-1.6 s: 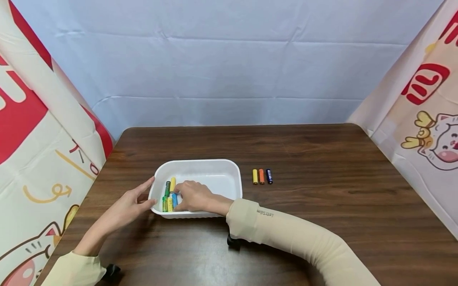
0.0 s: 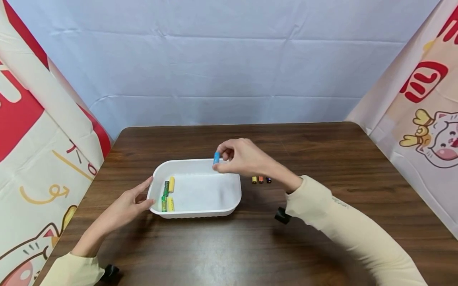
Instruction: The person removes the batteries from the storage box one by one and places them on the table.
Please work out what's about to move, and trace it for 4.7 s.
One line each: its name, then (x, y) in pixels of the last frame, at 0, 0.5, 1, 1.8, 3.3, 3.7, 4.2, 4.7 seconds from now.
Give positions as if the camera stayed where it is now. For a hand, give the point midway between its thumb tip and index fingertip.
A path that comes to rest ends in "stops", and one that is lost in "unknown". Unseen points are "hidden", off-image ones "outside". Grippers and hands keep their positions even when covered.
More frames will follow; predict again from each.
light blue battery: (216, 158) (261, 140) (278, 153) (278, 171) (274, 174) stops
right hand: (223, 164) (267, 148) (285, 159) (283, 175) (280, 174) (280, 174) (273, 164) (242, 163)

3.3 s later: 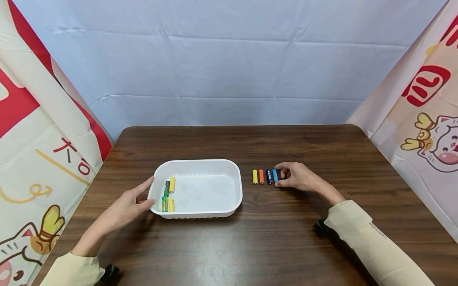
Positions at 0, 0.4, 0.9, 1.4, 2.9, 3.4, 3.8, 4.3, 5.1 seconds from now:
right hand: (281, 175) (281, 175) (274, 166) (243, 164) (178, 202) (176, 205) (177, 207) stops

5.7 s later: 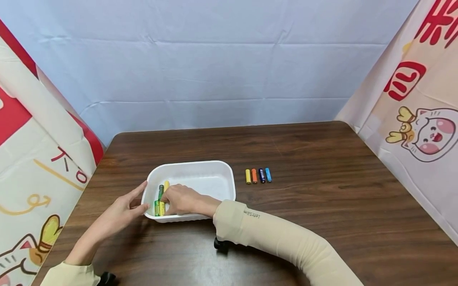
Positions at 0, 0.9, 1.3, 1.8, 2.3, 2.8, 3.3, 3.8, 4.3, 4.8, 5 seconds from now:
yellow battery: (162, 208) (167, 200) (189, 177) (240, 145) (274, 150) (278, 167) (276, 174) stops
right hand: (172, 213) (176, 206) (198, 182) (247, 151) (281, 154) (284, 170) stops

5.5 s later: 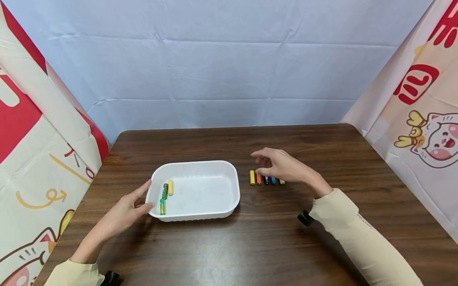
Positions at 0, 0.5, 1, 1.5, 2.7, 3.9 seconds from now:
yellow battery: (170, 188) (170, 188) (170, 188) (170, 188) (172, 186) (234, 145)
right hand: (259, 163) (211, 163) (187, 175) (177, 184) (178, 195) (240, 151)

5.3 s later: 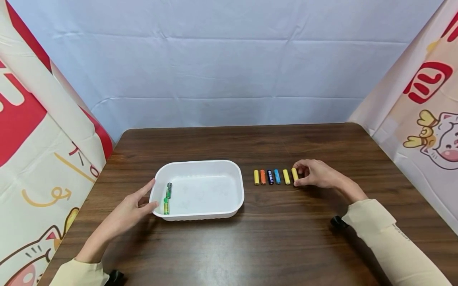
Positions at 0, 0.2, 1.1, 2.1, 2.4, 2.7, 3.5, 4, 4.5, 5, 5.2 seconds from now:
right hand: (298, 177) (298, 178) (299, 175) (232, 169) (208, 174) (186, 180) (178, 192) stops

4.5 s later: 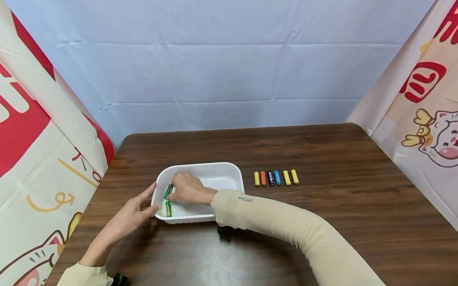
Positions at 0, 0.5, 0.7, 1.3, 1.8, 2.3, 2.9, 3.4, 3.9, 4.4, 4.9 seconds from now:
dark green battery: (168, 191) (168, 190) (169, 190) (169, 190) (170, 186) (181, 174) (238, 156) (292, 154) (304, 170) (304, 176) (303, 176)
right hand: (179, 196) (178, 196) (177, 196) (177, 195) (179, 192) (189, 180) (244, 162) (298, 160) (309, 173) stops

